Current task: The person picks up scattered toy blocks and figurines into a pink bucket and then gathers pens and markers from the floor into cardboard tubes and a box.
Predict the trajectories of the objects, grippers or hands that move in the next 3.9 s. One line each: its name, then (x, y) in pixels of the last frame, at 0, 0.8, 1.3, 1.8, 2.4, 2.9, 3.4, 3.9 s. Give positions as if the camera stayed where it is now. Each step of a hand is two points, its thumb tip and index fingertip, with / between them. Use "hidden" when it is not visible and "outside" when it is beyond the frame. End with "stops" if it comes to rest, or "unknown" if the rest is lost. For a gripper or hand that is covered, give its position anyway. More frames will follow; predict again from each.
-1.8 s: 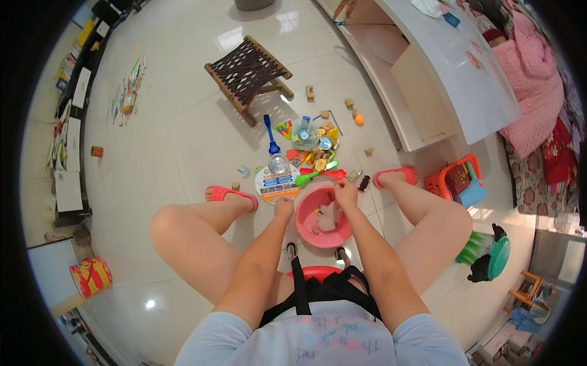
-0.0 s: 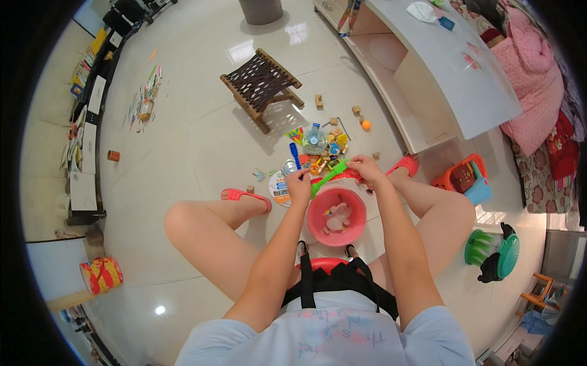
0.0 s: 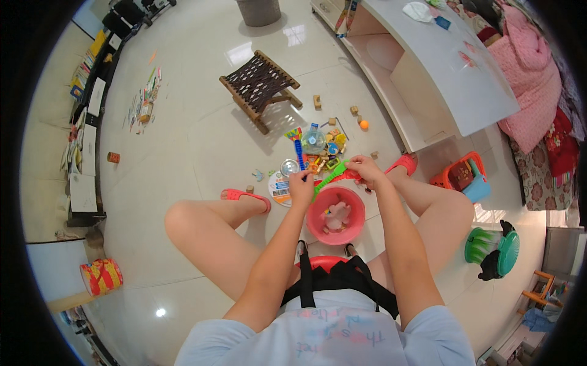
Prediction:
blue plastic toy scoop: (301, 157) (321, 199) (326, 187) (328, 206) (329, 215) (321, 210) (329, 215) (324, 213)
green plastic toy scoop: (329, 178) (319, 209) (336, 212) (336, 212) (333, 227) (326, 212) (331, 224) (338, 194)
red plastic toy scoop: (348, 175) (360, 212) (351, 222) (343, 231) (328, 229) (331, 209) (332, 211) (334, 203)
left hand: (309, 173)/(309, 173) (315, 192)/(321, 195) (325, 201)/(331, 191) (329, 205)/(327, 189) (339, 204)/(335, 185) (327, 191)/(323, 181) (336, 197)/(338, 190) (330, 192)/(325, 178)
right hand: (347, 163)/(349, 164) (355, 214)/(356, 198) (327, 238)/(321, 225) (339, 218)/(341, 203) (346, 189)/(346, 186) (343, 190)/(342, 182) (341, 189)/(343, 175) (332, 193)/(336, 178)

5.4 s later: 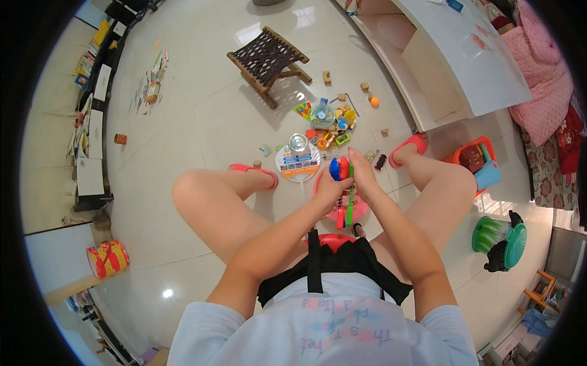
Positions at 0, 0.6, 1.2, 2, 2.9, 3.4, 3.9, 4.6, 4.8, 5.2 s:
green plastic toy scoop: (351, 195) (345, 190) (336, 187) stops
red plastic toy scoop: (342, 192) (344, 209) (329, 192) stops
round printed hand fan: (298, 161) (298, 161) (298, 161) (285, 156) (363, 169) (392, 157) (345, 157) (333, 162) (334, 163) (339, 160)
left hand: (352, 178)/(342, 167) (333, 180)/(325, 175) (289, 172)/(282, 171) (274, 156)/(271, 158) (337, 174)/(338, 170) (321, 177)/(316, 174) (267, 166)/(261, 161) (284, 158)/(272, 147) (286, 154)/(272, 149) (281, 162)/(274, 159)
right hand: (351, 151)/(347, 149) (334, 205)/(341, 186) (350, 196)/(353, 187) (344, 181)/(345, 178) (381, 170)/(384, 165) (413, 168)/(416, 164) (372, 155)/(371, 152) (360, 158)/(358, 157) (362, 158)/(360, 157) (365, 156)/(362, 155)

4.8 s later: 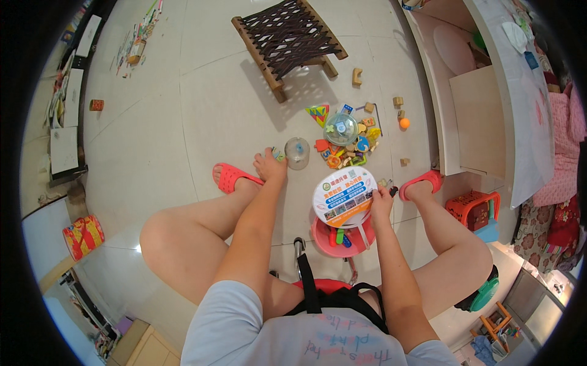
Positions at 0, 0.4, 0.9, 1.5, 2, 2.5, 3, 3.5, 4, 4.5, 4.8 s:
round printed hand fan: (345, 197) (350, 195) (354, 194) (351, 196) (364, 182) (394, 185) (376, 210) (360, 224) (357, 236) stops
pink plastic bucket: (343, 230) (343, 230) (343, 230) (343, 230) (343, 230) (343, 230) (340, 214) (329, 212) (335, 223) stops
small yellow-green toy piece: (281, 156) (279, 158) (280, 154) (282, 157) (280, 157) (349, 234) hidden hidden hidden hidden hidden
left hand: (285, 160)/(270, 150) (277, 167)/(270, 162) (277, 163)/(273, 159) (279, 159)/(272, 149) (283, 155)/(276, 151) (344, 224)/(345, 214) (312, 202)/(308, 199) (301, 196)/(300, 192) (309, 197)/(303, 196) (325, 177)/(319, 170) (338, 170)/(331, 170)
right hand: (374, 190)/(372, 187) (379, 190)/(375, 187) (382, 191)/(379, 188) (378, 192)/(377, 188) (391, 183)/(390, 179) (409, 196)/(407, 194) (382, 221)/(386, 221) (370, 224)/(383, 214) (376, 218)/(383, 216) (374, 186)/(390, 187) (374, 181)/(389, 181)

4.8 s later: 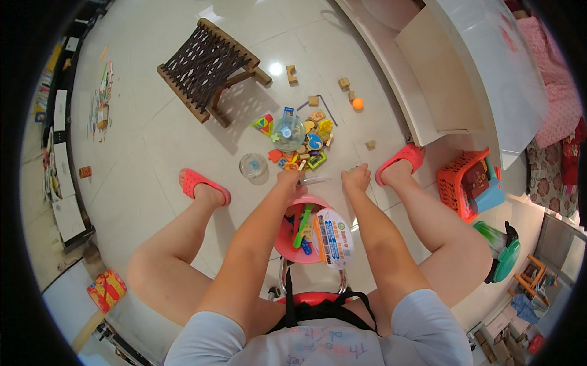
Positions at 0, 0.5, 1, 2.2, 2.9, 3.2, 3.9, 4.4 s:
yellow plastic toy scoop: (325, 129) (325, 129) (325, 129) (315, 139) (306, 159) (307, 200) (301, 220) (302, 218)
small gray-green toy: (352, 170) (325, 168) hidden hidden hidden hidden hidden hidden
left hand: (303, 173)/(298, 175) (289, 163)/(291, 165) (293, 164)/(281, 157) (312, 165)/(308, 158) (313, 188)/(314, 184) (310, 234)/(313, 228) (296, 235)/(296, 231) (294, 229)/(296, 226)
right hand: (345, 173)/(362, 168) (322, 177)/(328, 162) (316, 163)/(329, 155) (322, 155)/(326, 155) (319, 168)/(322, 163) (318, 210)/(321, 203) (304, 231)/(298, 228) (304, 224)/(302, 219)

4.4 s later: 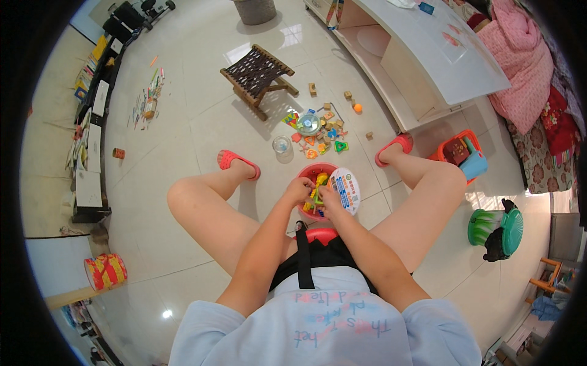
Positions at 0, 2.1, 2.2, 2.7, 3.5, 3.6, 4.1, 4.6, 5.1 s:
clear plastic cup: (282, 145) (284, 147) (280, 145) (290, 146) (311, 184) stops
clear blue round lid: (308, 124) (324, 129) (322, 146) (304, 183) hidden hidden hidden hidden (302, 182)
left hand: (310, 190)/(312, 189) (291, 157)/(281, 142) (289, 149)/(274, 141) (295, 144)/(278, 143) (315, 174)/(311, 180) (318, 176)/(313, 181) (319, 191)/(311, 177) (313, 183)/(304, 173) (293, 168)/(285, 162)
right hand: (319, 189)/(317, 187) (331, 135)/(333, 138) (334, 141)/(335, 146) (309, 188)/(310, 187) (329, 178)/(326, 180) (331, 174)/(327, 176) (326, 180)/(327, 178) (314, 190)/(320, 181) (335, 157)/(341, 151)

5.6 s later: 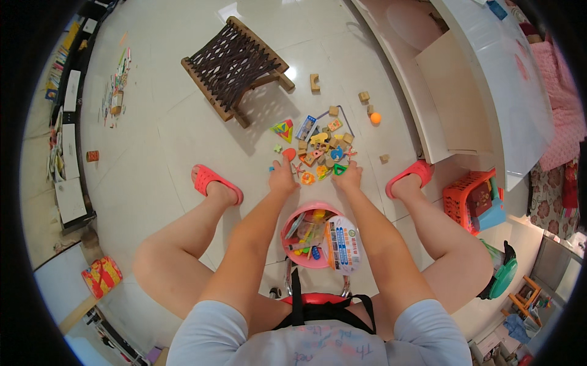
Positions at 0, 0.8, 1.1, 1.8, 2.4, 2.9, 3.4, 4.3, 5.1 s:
green triangle tile: (338, 169) (320, 169) (318, 172) (311, 173) (311, 176) (308, 175) (325, 191) (320, 253) (320, 253)
left hand: (296, 186)/(284, 158) (305, 193)/(305, 169) (306, 191)/(307, 172) (308, 190)/(303, 172) (308, 185)/(302, 174) (306, 181)/(302, 173) (312, 188)/(309, 173) (319, 245)/(318, 232) (282, 181)/(272, 166)
right hand: (334, 177)/(351, 163) (316, 177)/(330, 165) (313, 180)/(324, 168) (310, 180)/(315, 164) (308, 182)/(311, 172) (307, 178)/(309, 173) (319, 182)/(318, 175) (332, 218)/(336, 216) (373, 164)/(383, 152)

